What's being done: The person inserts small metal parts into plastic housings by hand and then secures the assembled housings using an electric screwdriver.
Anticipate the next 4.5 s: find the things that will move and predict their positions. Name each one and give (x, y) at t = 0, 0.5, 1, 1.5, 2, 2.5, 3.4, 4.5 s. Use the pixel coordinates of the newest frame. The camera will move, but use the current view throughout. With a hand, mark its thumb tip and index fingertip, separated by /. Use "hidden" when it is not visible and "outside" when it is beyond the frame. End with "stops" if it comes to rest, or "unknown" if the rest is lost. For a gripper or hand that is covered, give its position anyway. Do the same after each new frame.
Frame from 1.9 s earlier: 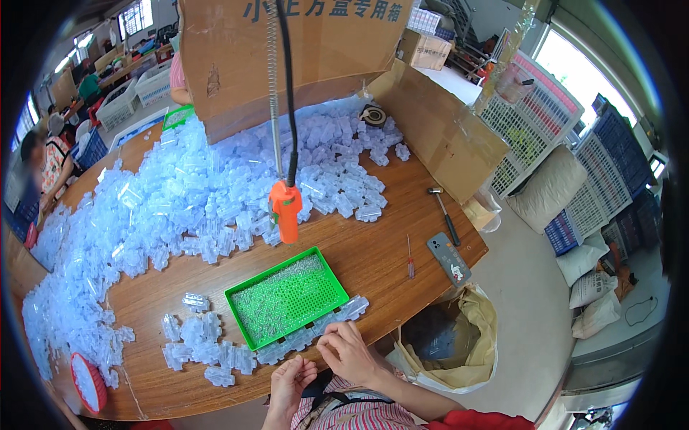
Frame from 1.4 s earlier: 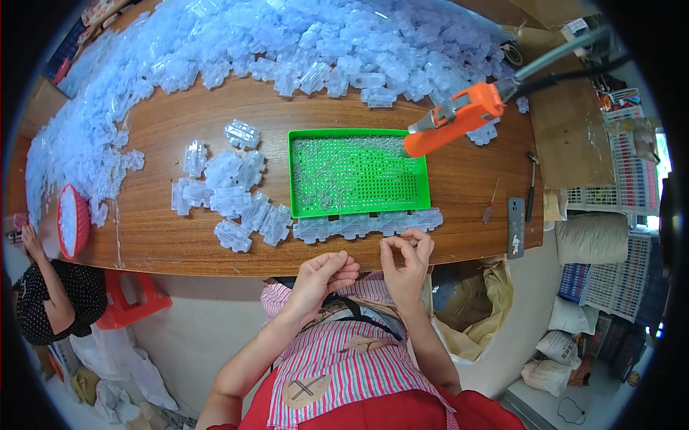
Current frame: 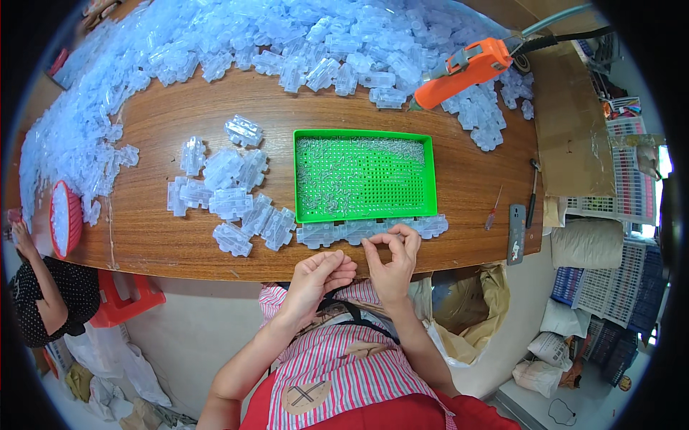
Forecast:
left hand: (337, 252)/(347, 260) (326, 229)/(366, 236) (317, 226)/(345, 223) (333, 230)/(349, 229) (339, 242)/(349, 242) (350, 253)/(361, 265) (338, 244)/(357, 258) (308, 233)/(334, 232)
right hand: (367, 242)/(376, 240) (357, 272)/(363, 266) (347, 259)/(351, 256) (353, 258)/(362, 255) (360, 254)/(363, 250) (372, 262)/(378, 260) (357, 239)/(355, 232) (335, 265)/(339, 257)

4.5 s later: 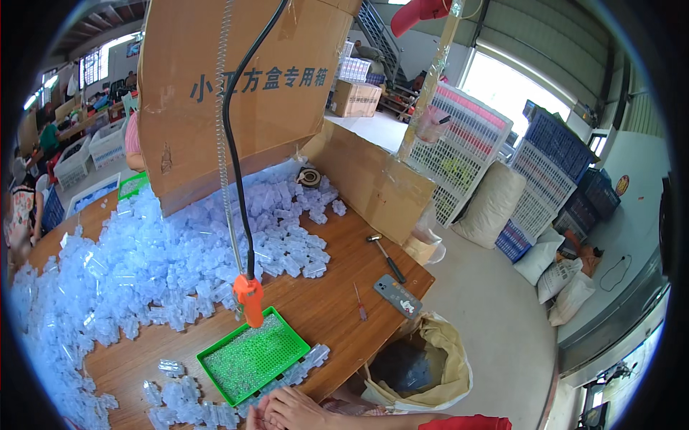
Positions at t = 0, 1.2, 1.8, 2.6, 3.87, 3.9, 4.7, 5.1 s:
left hand: (250, 409)/(265, 400) (255, 413)/(273, 413) (252, 411)/(280, 415) (240, 417)/(269, 404) (271, 423)/(278, 421) (273, 422)/(281, 419) (255, 416)/(277, 417) (256, 416)/(278, 418)
right hand: (272, 418)/(272, 412) (277, 394)/(276, 390) (274, 399)/(270, 395) (280, 422)/(273, 417) (276, 421)/(274, 416) (279, 419)/(276, 415) (271, 407)/(267, 404) (269, 408)/(265, 404)

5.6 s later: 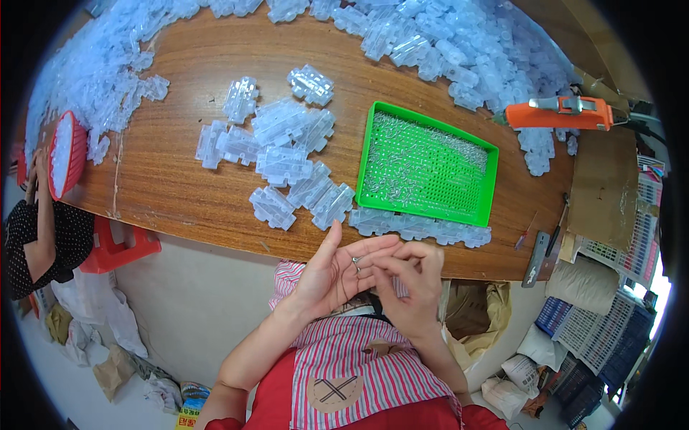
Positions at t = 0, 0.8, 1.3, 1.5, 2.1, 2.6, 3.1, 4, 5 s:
orange electric screwdriver: (558, 113) (558, 113) (558, 113) (558, 113) (558, 113) (558, 113) (539, 137) (519, 167) (475, 309)
clear plastic housing: (372, 221) (372, 221) (372, 221) (372, 221) (372, 221) (372, 221) (372, 221) (362, 226) (373, 278)
handful of small metal screws: (357, 264) (353, 265) (335, 269) hidden hidden hidden hidden hidden hidden
left hand: (333, 221)/(391, 239) (347, 231)/(384, 239) (332, 240)/(361, 247) (327, 238)/(357, 244) (391, 142)/(397, 141) (409, 153)/(428, 115) (377, 212)/(383, 198) (357, 243)/(359, 214) (388, 292)/(359, 274)
right hand: (378, 273)/(381, 261) (386, 255)/(391, 249) (364, 232)/(365, 224) (364, 231)/(366, 220) (481, 253)/(487, 255) (485, 251)/(490, 252) (564, 156)/(569, 128) (553, 193)/(527, 128) (490, 342)/(445, 279)

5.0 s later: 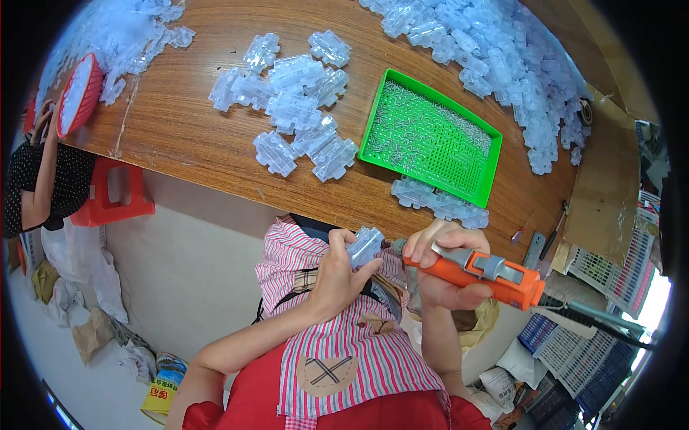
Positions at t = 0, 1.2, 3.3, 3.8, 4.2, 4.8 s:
orange electric screwdriver: (474, 271) (450, 287) (481, 289) (461, 282) (444, 288) (527, 270)
clear plastic housing: (365, 246) (375, 243) (362, 242) (366, 242) (365, 242) (348, 202)
left hand: (380, 263)/(351, 239) (375, 245)/(366, 247) (366, 248)/(356, 238) (370, 249)/(360, 242) (372, 250)/(360, 243) (351, 210)/(341, 173)
right hand: (489, 308)/(442, 237) (434, 318)/(411, 248) (492, 333)/(454, 253) (460, 314)/(426, 246) (419, 320)/(407, 252) (540, 286)/(508, 231)

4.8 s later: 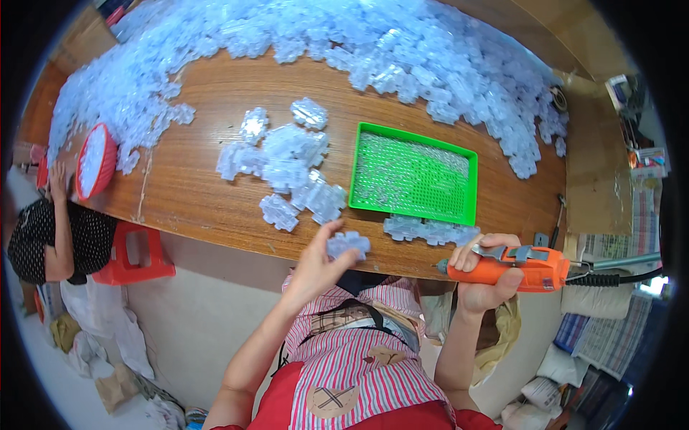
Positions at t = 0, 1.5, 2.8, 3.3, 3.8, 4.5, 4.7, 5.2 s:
orange electric screwdriver: (508, 268) (506, 274) (450, 294) (439, 294) (462, 297) (436, 296) (426, 301) (469, 286)
clear plastic housing: (404, 228) (406, 242) (381, 284) (383, 284) (375, 277) (375, 279) (375, 277) (371, 275)
left hand: (351, 252)/(339, 222) (394, 254)/(404, 229) (373, 275)/(385, 282) (374, 273)/(385, 278) (374, 281)/(373, 273) (378, 284)/(371, 277) (380, 282)/(372, 275) (371, 277)/(360, 273)
right hand: (523, 279)/(487, 239) (509, 284)/(487, 242) (447, 325)/(413, 270) (426, 314)/(401, 268) (462, 328)/(424, 273) (421, 323)/(398, 273) (400, 328)/(388, 272) (475, 316)/(431, 258)

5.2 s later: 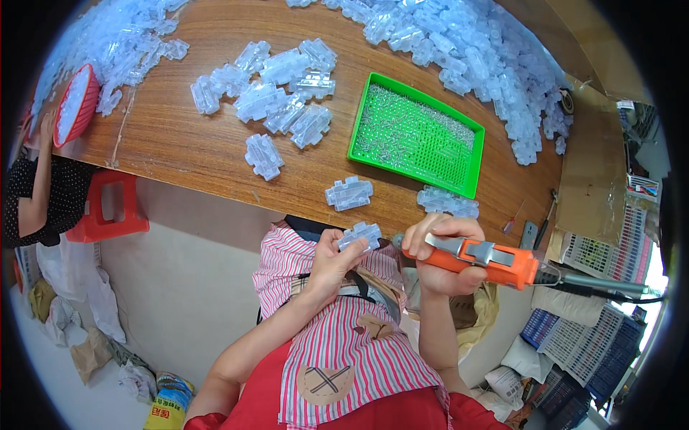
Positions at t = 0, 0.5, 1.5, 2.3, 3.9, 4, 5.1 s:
orange electric screwdriver: (475, 258) (454, 265) (490, 148) (522, 92) (510, 134) (508, 138) (458, 264)
clear plastic housing: (349, 193) (349, 193) (361, 221) hidden hidden hidden hidden
clear plastic housing: (360, 238) (360, 239) (355, 194) (423, 265) hidden hidden hidden
clear plastic housing: (435, 200) (435, 200) (435, 200) (435, 200) (362, 247) (356, 251) (368, 251)
left hand: (360, 239)/(347, 235) (363, 243)/(345, 237) (373, 227)/(364, 201) (427, 275)/(439, 241) (379, 266)/(361, 232) (372, 271)/(356, 235) (360, 236)/(371, 250)
right hand: (485, 290)/(439, 222) (443, 291)/(414, 233) (465, 154)/(486, 135) (427, 268)/(413, 231) (517, 144)/(518, 113) (513, 146)/(514, 116) (450, 285)/(414, 226)

